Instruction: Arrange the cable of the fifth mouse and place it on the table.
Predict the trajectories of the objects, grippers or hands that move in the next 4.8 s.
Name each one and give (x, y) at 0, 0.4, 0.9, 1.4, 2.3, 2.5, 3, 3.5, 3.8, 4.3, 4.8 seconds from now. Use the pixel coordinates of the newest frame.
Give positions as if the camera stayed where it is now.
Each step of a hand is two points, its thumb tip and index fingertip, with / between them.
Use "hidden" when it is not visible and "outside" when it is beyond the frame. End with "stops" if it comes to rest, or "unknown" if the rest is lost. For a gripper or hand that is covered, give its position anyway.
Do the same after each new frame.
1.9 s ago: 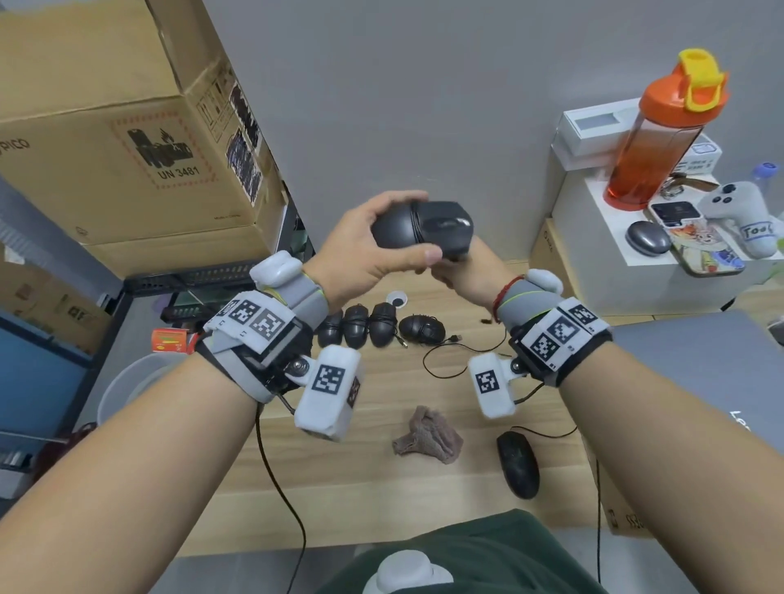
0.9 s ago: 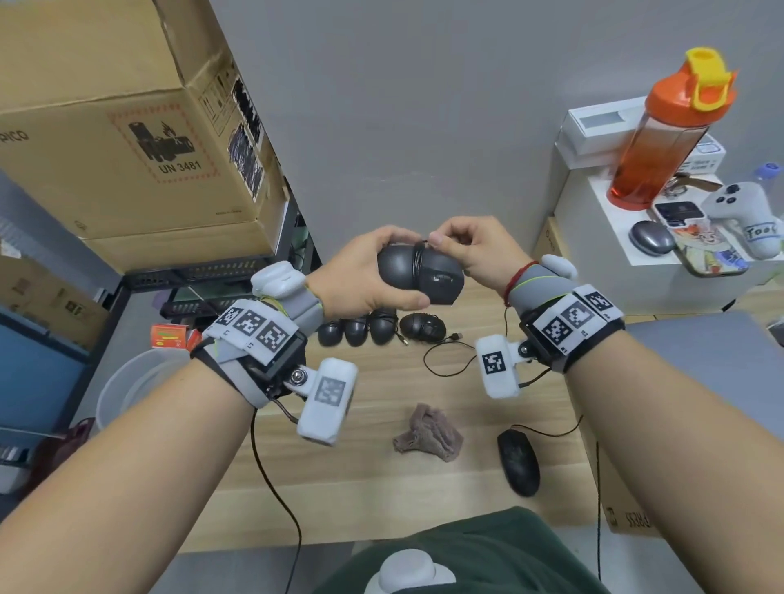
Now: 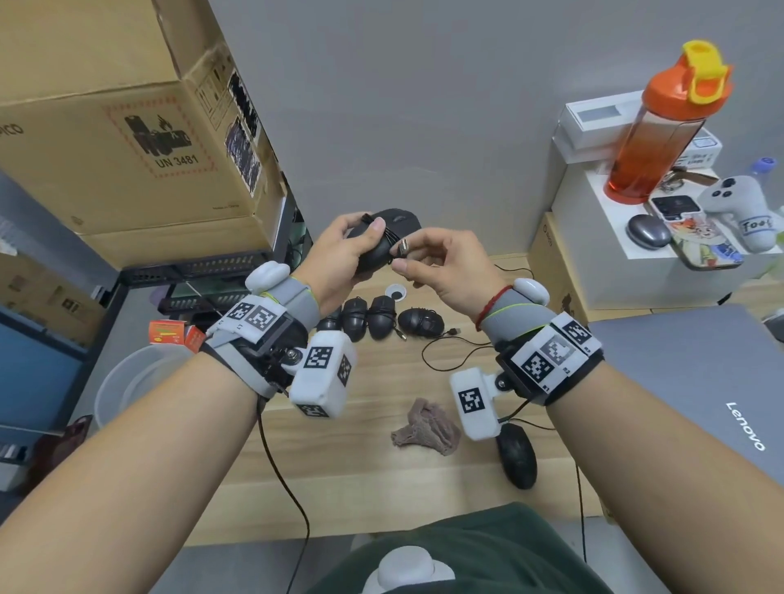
black mouse with wrapped cable: (385, 239) (393, 231) (401, 226) (401, 234) (405, 235) (408, 235) (400, 277) (411, 298) (408, 318) (372, 377) (360, 410)
left hand: (381, 222)/(379, 220) (376, 207)/(397, 218) (389, 211)/(410, 223) (398, 208)/(412, 228) (400, 214)/(418, 228) (400, 214)/(422, 229) (400, 247)/(409, 270) (418, 261)/(425, 303) (432, 294)/(428, 309) (385, 361)/(384, 369) (357, 394)/(371, 408)
right hand: (392, 265)/(395, 253) (388, 268)/(401, 277) (403, 253)/(431, 241) (407, 248)/(427, 236) (419, 234)/(435, 233) (420, 226)/(438, 222) (418, 248)/(429, 254) (407, 247)/(422, 262) (401, 260)/(412, 280) (404, 368)/(410, 370) (422, 438)/(423, 427)

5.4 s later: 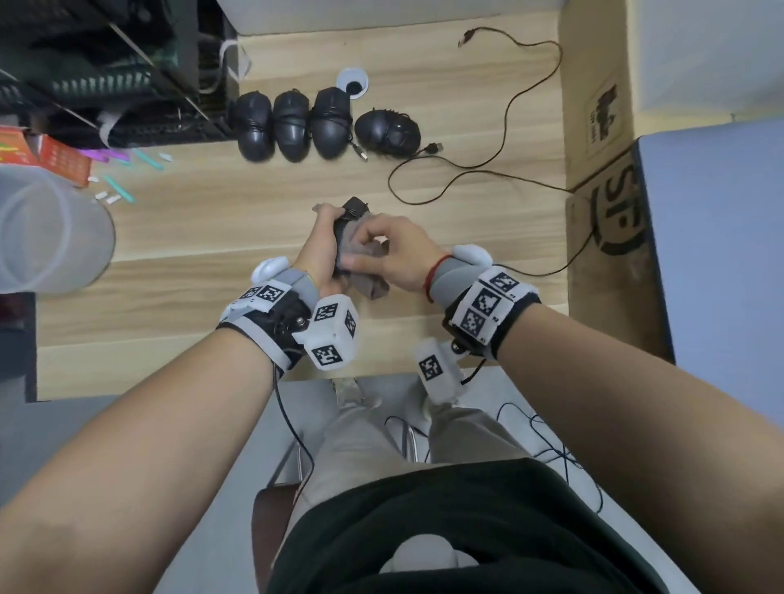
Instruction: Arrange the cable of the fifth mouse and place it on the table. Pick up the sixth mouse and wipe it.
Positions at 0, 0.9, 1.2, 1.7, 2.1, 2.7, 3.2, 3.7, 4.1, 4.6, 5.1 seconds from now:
black mouse with wrapped cable: (349, 230) (348, 154) (344, 156) (341, 148) (361, 149) (425, 107) (436, 114) (425, 112) (426, 109) (425, 116) (425, 116)
brownish-gray cloth: (365, 260) (423, 168) (401, 161) (390, 141) (436, 174) (463, 136) (463, 137) (452, 135) (468, 146) (500, 230) (471, 234)
black mouse with wrapped cable: (387, 132) (389, 116) (387, 121) (373, 116) stops
left hand: (347, 209)/(377, 227) (351, 122)/(357, 166) (343, 129)/(347, 162) (345, 118)/(352, 162) (367, 112)/(369, 154) (448, 112)/(406, 107) (447, 141)/(420, 110) (423, 137)/(402, 96) (415, 137)/(411, 116) (430, 214)/(422, 202) (422, 295)/(415, 290)
right hand: (340, 261)/(356, 252) (402, 109)/(420, 159) (388, 100)/(423, 135) (373, 103)/(393, 98) (440, 151)/(443, 147) (447, 95)/(449, 122) (444, 115)/(450, 112) (437, 114)/(449, 105) (463, 112)/(478, 110) (504, 210)/(505, 198) (464, 311)/(514, 272)

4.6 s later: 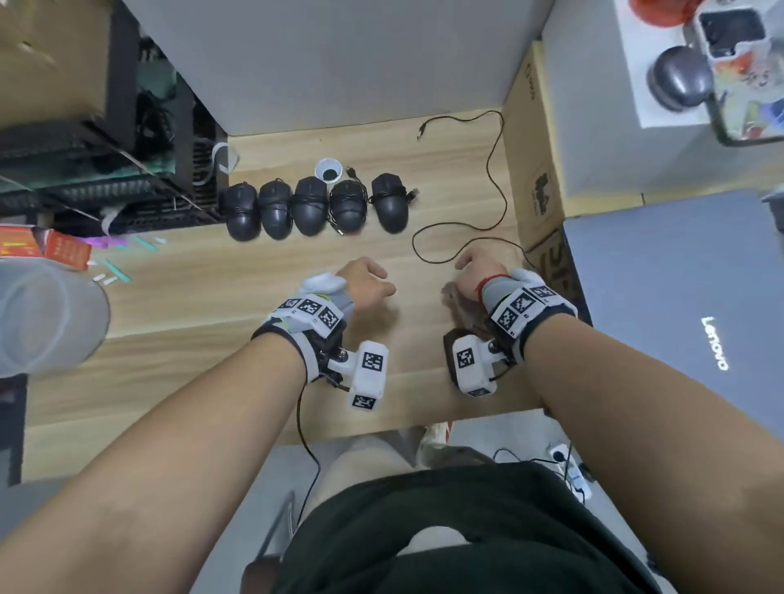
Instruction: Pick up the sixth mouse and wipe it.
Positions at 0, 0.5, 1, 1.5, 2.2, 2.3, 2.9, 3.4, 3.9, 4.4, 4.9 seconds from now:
black mouse with loose cable: (454, 347) (458, 365) (384, 346) (246, 346) (239, 320) (230, 322) (213, 308) (203, 288) (208, 298) (190, 322) (194, 315)
brownish-gray cloth: (458, 298) (432, 303) (401, 310) (260, 288) (216, 294) (206, 311) (195, 322) (222, 258) (219, 236) (179, 265) (182, 273)
left hand: (395, 288)/(386, 278) (392, 360)/(385, 356) (334, 322)/(337, 344) (215, 271)/(285, 289) (209, 263)/(257, 274) (199, 256)/(256, 273) (167, 248)/(238, 261) (177, 236)/(219, 247) (171, 226)/(232, 242) (122, 218)/(229, 265) (182, 248)/(202, 262)
right hand: (460, 280)/(461, 269) (434, 371)/(477, 332) (368, 343)/(410, 309) (207, 306)/(271, 275) (214, 296)/(226, 297) (202, 323)/(217, 313) (199, 332)/(208, 325) (221, 257)/(239, 262) (209, 238)/(208, 237) (181, 277)/(169, 261) (168, 294)/(166, 266)

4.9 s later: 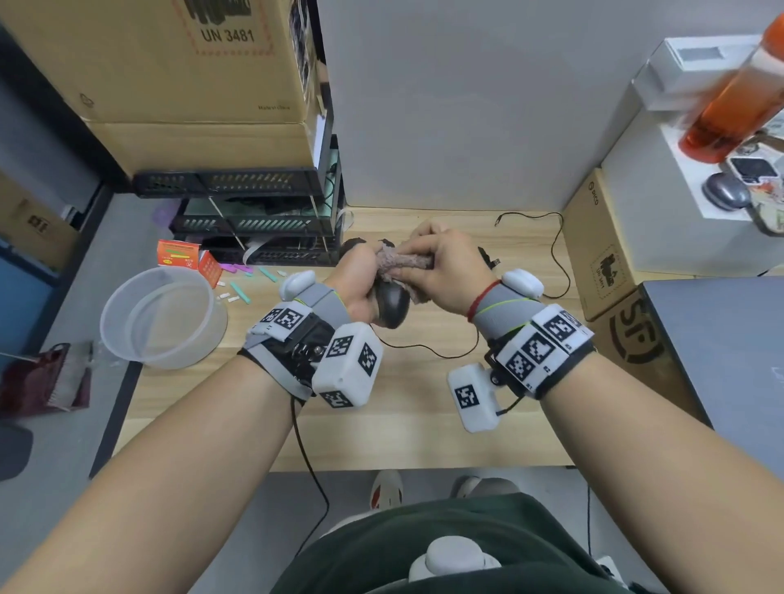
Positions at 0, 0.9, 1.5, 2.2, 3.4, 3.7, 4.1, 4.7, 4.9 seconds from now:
black mouse with loose cable: (391, 298) (379, 295) (389, 284) (383, 266) (383, 252) (392, 262) (397, 272) stops
brownish-gray cloth: (399, 262) (396, 262) (410, 235) (428, 260) (395, 261) (432, 243) (408, 231) (404, 230) (410, 234)
left hand: (383, 252)/(405, 260) (358, 193)/(418, 269) (366, 204)/(424, 251) (355, 197)/(392, 240) (375, 215)/(397, 236) (388, 214)/(411, 232) (365, 175)/(429, 239) (366, 166)/(435, 240) (372, 167)/(428, 242)
right hand: (387, 276)/(387, 257) (386, 270)/(385, 257) (392, 235)/(398, 231) (418, 249)/(415, 252) (377, 277)/(383, 257) (415, 247)/(423, 234) (400, 234)/(396, 224) (401, 243)/(394, 228) (407, 238)/(399, 227)

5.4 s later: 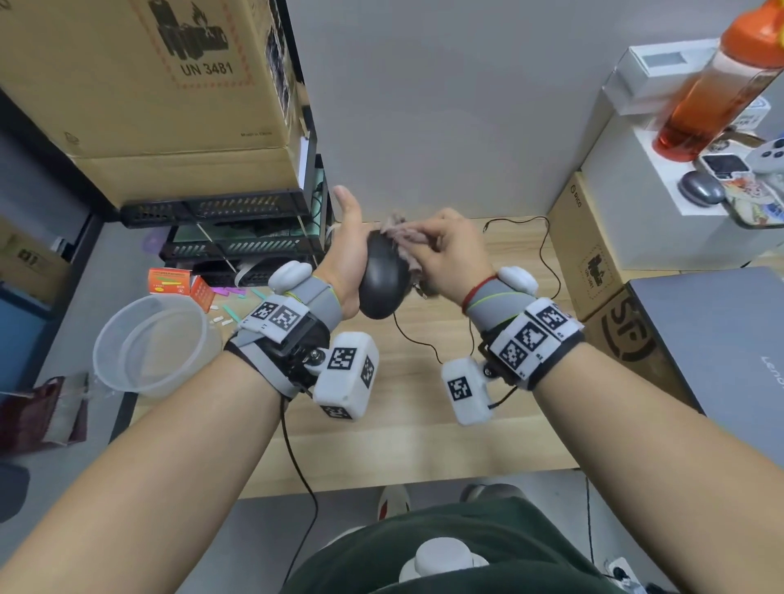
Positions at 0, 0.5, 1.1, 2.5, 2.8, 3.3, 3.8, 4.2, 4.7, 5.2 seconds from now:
black mouse with loose cable: (383, 276) (385, 273) (389, 273) (381, 273) (361, 256) (361, 256) (363, 257) (358, 234) (363, 240) (370, 245)
brownish-gray cloth: (405, 245) (416, 248) (407, 248) (392, 241) (386, 264) (389, 263) (375, 261) (401, 293) (441, 242) (434, 246)
left hand: (346, 188)/(415, 247) (353, 198)/(399, 238) (367, 204)/(406, 248) (359, 221)/(394, 240) (343, 212)/(379, 236) (345, 206)/(382, 234) (346, 204)/(387, 245) (346, 176)/(376, 204) (362, 181)/(391, 214) (387, 187)/(403, 227)
right hand: (398, 237)/(395, 226) (403, 229)/(398, 223) (386, 247)/(399, 240) (379, 242)/(378, 223) (379, 270)/(377, 253) (376, 263)/(373, 253) (365, 272)/(361, 256) (383, 283)/(386, 278) (436, 231)/(445, 225) (423, 227)/(425, 228)

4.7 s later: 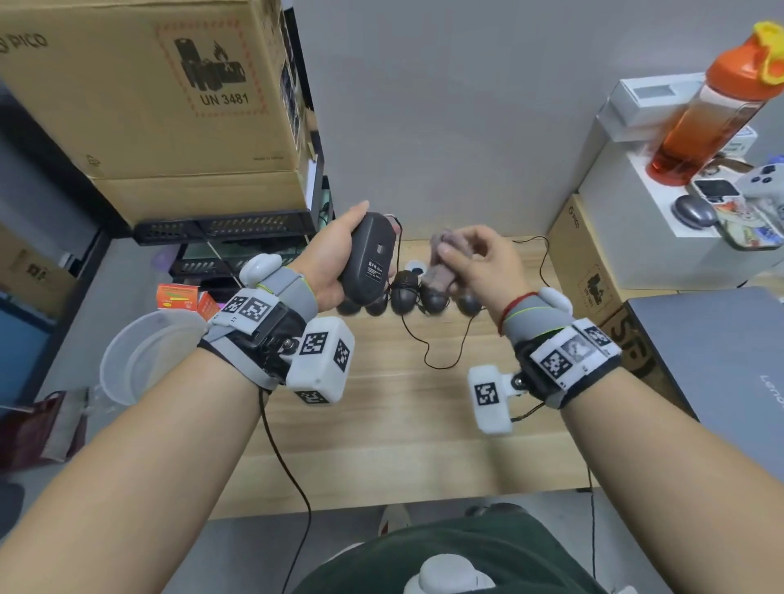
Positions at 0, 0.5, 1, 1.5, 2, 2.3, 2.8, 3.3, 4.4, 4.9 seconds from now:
black mouse with loose cable: (369, 258) (376, 264) (375, 260) (365, 261) (355, 291) (350, 308) (385, 329) (376, 327) (338, 311) (378, 302)
brownish-gray cloth: (443, 261) (438, 265) (413, 281) (448, 247) (434, 231) (435, 243) (445, 258) (429, 258) (499, 269) (412, 276)
left hand: (369, 203)/(396, 234) (393, 209)/(408, 247) (391, 203)/(403, 240) (386, 213)/(393, 242) (405, 247)/(406, 260) (411, 262)/(411, 273) (422, 286)/(414, 281) (412, 279)/(404, 293) (346, 262)/(344, 280) (359, 266)/(372, 270)
right hand: (439, 251)/(447, 245) (426, 247)/(428, 248) (402, 256)/(402, 251) (430, 229)/(428, 226) (424, 234)/(419, 235) (422, 248)/(421, 251) (432, 264)/(430, 266) (426, 280)/(428, 230) (498, 268)/(491, 267) (410, 274)/(408, 277)

